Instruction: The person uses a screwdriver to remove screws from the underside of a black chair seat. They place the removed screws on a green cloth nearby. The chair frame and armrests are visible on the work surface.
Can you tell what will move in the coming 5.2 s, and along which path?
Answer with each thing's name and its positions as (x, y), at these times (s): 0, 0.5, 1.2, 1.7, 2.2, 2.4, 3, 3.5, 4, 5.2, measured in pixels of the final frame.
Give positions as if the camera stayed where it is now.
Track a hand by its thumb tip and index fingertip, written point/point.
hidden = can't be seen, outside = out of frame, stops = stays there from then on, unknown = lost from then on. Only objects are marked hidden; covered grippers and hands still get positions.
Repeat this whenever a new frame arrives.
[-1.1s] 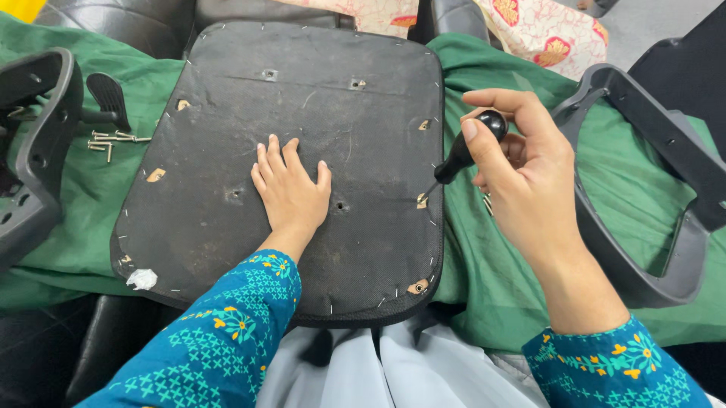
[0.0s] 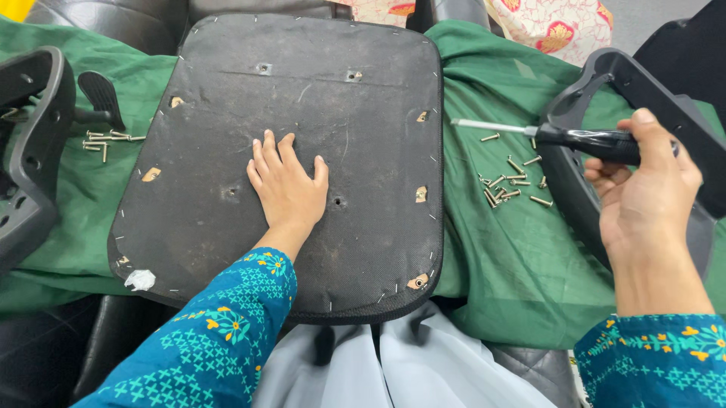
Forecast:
black-handled screwdriver: (561, 136) (537, 164) (504, 148) (509, 145) (506, 148) (518, 138) (495, 159) (482, 195) (453, 209) (524, 200)
silver screw: hidden hidden hidden hidden hidden hidden (444, 203) (439, 245) (430, 260) (427, 256)
left hand: (319, 161)/(286, 136) (318, 160)/(286, 135) (318, 159)/(284, 134) (319, 160)/(286, 134) (321, 159)/(287, 132) (334, 164)/(311, 132) (431, 260)/(414, 178) (431, 278)/(413, 184) (433, 277)/(410, 194) (427, 263)/(418, 259)
right hand: (628, 116)/(613, 127) (510, 187)/(517, 188) (491, 180)/(508, 182) (492, 181)/(508, 180) (498, 182)/(510, 181) (502, 170)/(514, 171) (454, 206)/(479, 201) (452, 242)/(471, 240) (439, 256)/(449, 247) (547, 188)/(572, 151)

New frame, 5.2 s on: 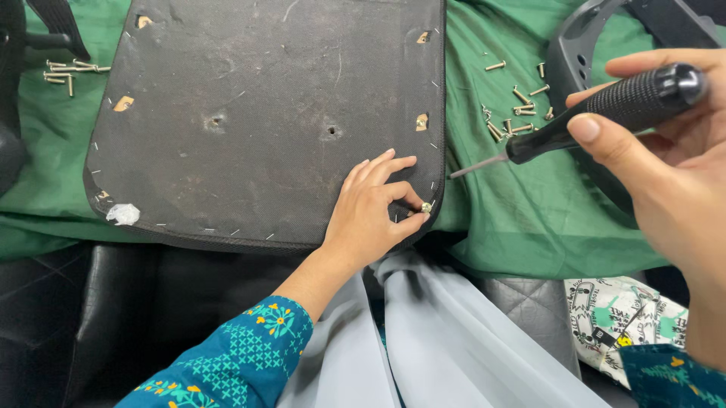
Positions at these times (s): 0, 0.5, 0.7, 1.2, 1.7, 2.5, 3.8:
black-handled screwdriver: (544, 139) (517, 169) (513, 171) (515, 177) (504, 178) (483, 169) (472, 175)
right hand: (575, 124)/(610, 76) (544, 149)/(582, 100) (539, 154)/(575, 103) (536, 165)/(575, 111) (511, 166)/(551, 84) (529, 143)/(493, 80) (437, 175)/(459, 134)

